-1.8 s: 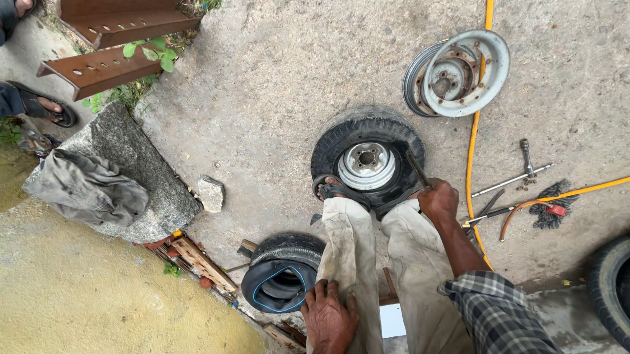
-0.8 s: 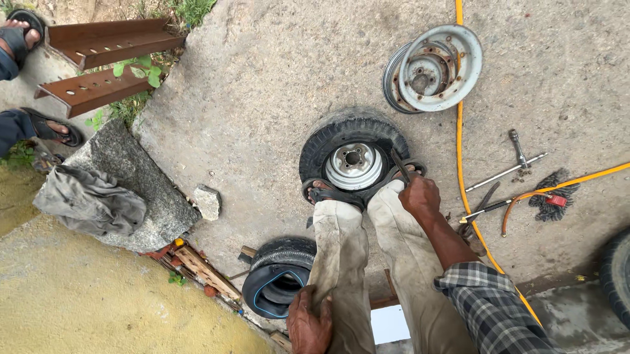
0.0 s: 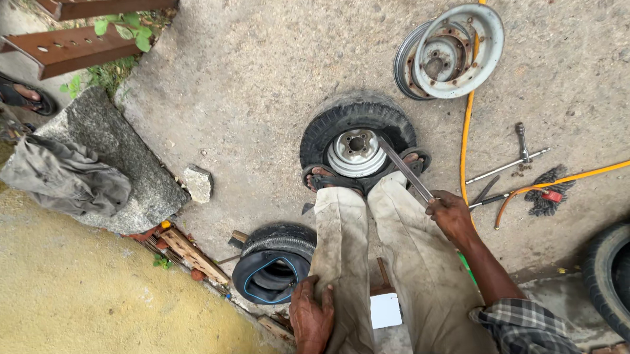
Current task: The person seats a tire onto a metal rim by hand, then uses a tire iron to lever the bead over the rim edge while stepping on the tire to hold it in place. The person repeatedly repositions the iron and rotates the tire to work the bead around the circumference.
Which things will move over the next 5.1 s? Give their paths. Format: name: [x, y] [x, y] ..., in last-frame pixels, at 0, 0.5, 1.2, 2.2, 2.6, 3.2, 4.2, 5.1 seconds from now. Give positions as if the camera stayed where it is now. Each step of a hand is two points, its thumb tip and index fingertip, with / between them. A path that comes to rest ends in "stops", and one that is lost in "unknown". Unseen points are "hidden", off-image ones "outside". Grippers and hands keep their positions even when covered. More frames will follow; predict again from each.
metal tire iron: [408, 172] [367, 165] [360, 166] [299, 166] [310, 168] [301, 161] [432, 167] [337, 190]
left hand: [329, 288]/[318, 277] [323, 311]/[308, 299] [320, 297]/[304, 282] [329, 301]/[314, 293] [341, 300]/[327, 294] [323, 300]/[310, 297] [345, 291]/[327, 278] [334, 216]/[327, 214]
right hand: [428, 200]/[426, 196] [391, 173]/[402, 177] [379, 175]/[389, 180] [272, 170]/[269, 171] [293, 161]/[300, 161] [261, 171]/[268, 170] [446, 150]/[444, 154] [337, 226]/[340, 221]

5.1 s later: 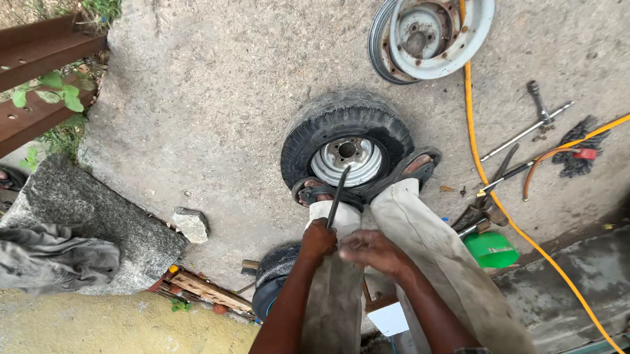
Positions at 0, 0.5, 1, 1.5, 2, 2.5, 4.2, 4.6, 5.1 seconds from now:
metal tire iron: [337, 200] [347, 180] [351, 181] [365, 195] [383, 208] [403, 200] [460, 131] [428, 156] [424, 157]
left hand: [340, 229]/[332, 228] [325, 197]/[321, 196] [335, 195]/[329, 194] [362, 205]/[366, 213] [388, 198]/[396, 208] [419, 203]/[422, 211] [312, 313]/[301, 308] [330, 305]/[322, 299] [327, 303]/[322, 301]
right hand: [342, 248]/[345, 239] [350, 165]/[350, 172] [361, 166]/[363, 173] [353, 222]/[346, 226] [382, 242]/[380, 231] [425, 252]/[414, 242] [507, 147]/[496, 137] [455, 182]/[451, 166] [447, 183]/[442, 170]

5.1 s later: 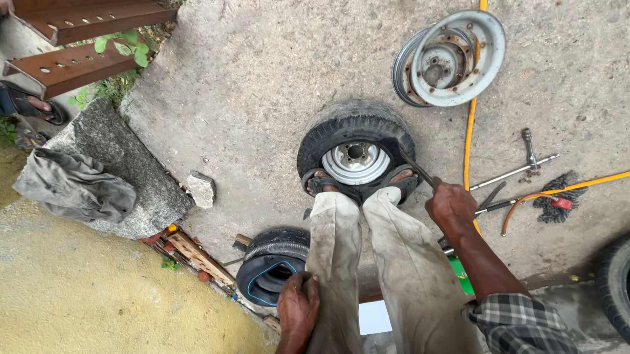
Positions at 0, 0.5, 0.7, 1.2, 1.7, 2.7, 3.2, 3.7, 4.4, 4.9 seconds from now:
metal tire iron: [421, 172] [417, 169] [416, 170] [412, 168] [416, 174] [391, 193] [358, 179] [355, 180] [341, 189] [324, 188]
left hand: [311, 276]/[307, 275] [306, 280]/[304, 278] [303, 282]/[301, 281] [288, 294]/[289, 290] [292, 281]/[294, 278] [294, 228]/[293, 225] [355, 164]/[345, 170] [347, 161]/[346, 163] [346, 182]/[339, 182] [342, 193]/[332, 192]
right hand: [436, 198]/[435, 187] [425, 189]/[425, 186] [424, 189]/[424, 187] [416, 178]/[417, 186] [424, 199]/[426, 192] [412, 216]/[417, 214] [379, 197]/[384, 203] [372, 198]/[376, 208] [346, 210]/[346, 212] [326, 206]/[321, 206]

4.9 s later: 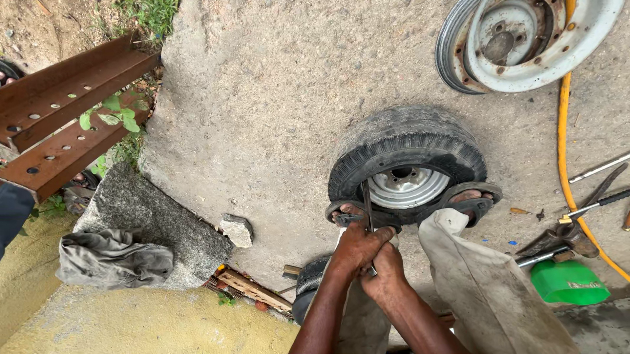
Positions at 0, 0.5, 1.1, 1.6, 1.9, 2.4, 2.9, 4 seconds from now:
metal tire iron: [369, 218] [357, 201] [305, 140] [415, 237] [434, 203] [432, 201] [432, 207] [464, 218]
left hand: [393, 231]/[379, 226] [372, 211]/[364, 215] [270, 170]/[279, 158] [418, 202]/[399, 201] [436, 205]/[430, 199] [432, 204]/[431, 195] [431, 218]/[416, 209] [466, 223]/[479, 232]
right hand: [375, 236]/[369, 237] [357, 208]/[335, 205] [305, 134]/[294, 136] [415, 257]/[403, 270] [411, 252]/[397, 261] [409, 240]/[397, 244] [415, 254]/[414, 240] [462, 254]/[454, 235]

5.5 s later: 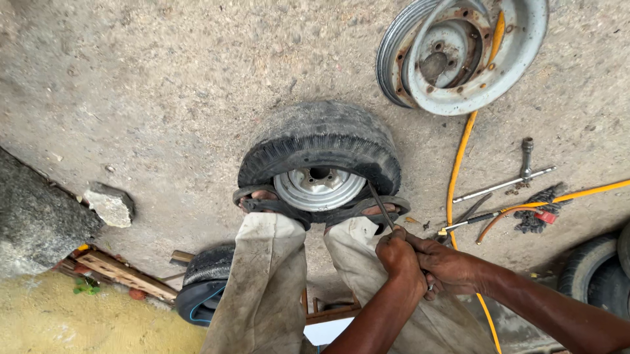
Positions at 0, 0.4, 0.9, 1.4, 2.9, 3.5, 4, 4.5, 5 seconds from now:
metal tire iron: [388, 219] [385, 220] [394, 218] [392, 215] [453, 169] [381, 188] [384, 196] [385, 190] [361, 213]
left hand: [395, 227]/[407, 233] [390, 232]/[403, 238] [402, 232]/[409, 230] [404, 227]/[414, 229] [435, 171]/[438, 179] [159, 334]/[168, 314] [154, 320]/[161, 301] outside/[205, 341] outside/[229, 346]
right hand: [407, 255]/[394, 234] [399, 256]/[387, 235] [420, 248]/[407, 237] [420, 245]/[407, 237] [492, 174]/[498, 175] [383, 210]/[382, 205] [388, 224]/[389, 222] [389, 222]/[390, 221] [370, 248]/[365, 254]

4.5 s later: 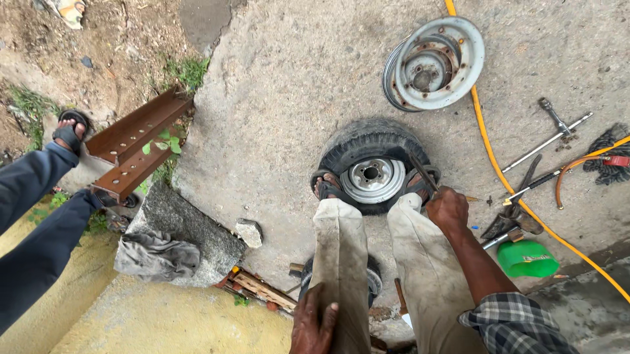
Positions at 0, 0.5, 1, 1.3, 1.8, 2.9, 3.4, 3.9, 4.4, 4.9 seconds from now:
metal tire iron: [425, 175] [416, 200] [372, 206] [366, 208] [364, 207] [366, 220] [355, 215] [350, 211] [344, 206] [341, 204]
left hand: [333, 304]/[319, 285] [351, 313]/[335, 294] [362, 198]/[354, 203] [360, 187]/[354, 186] [354, 182]/[352, 182] [369, 224]/[379, 237] [358, 218]/[363, 237] [366, 229]/[340, 213] [356, 226]/[341, 211] [350, 219]/[335, 208]
right hand: [436, 198]/[438, 197] [431, 225]/[429, 231] [384, 230]/[385, 242] [377, 230]/[381, 242] [373, 223]/[379, 231] [379, 232]/[371, 243] [363, 236]/[358, 242] [356, 236]/[353, 237] [343, 233]/[341, 232] [338, 226]/[334, 225]

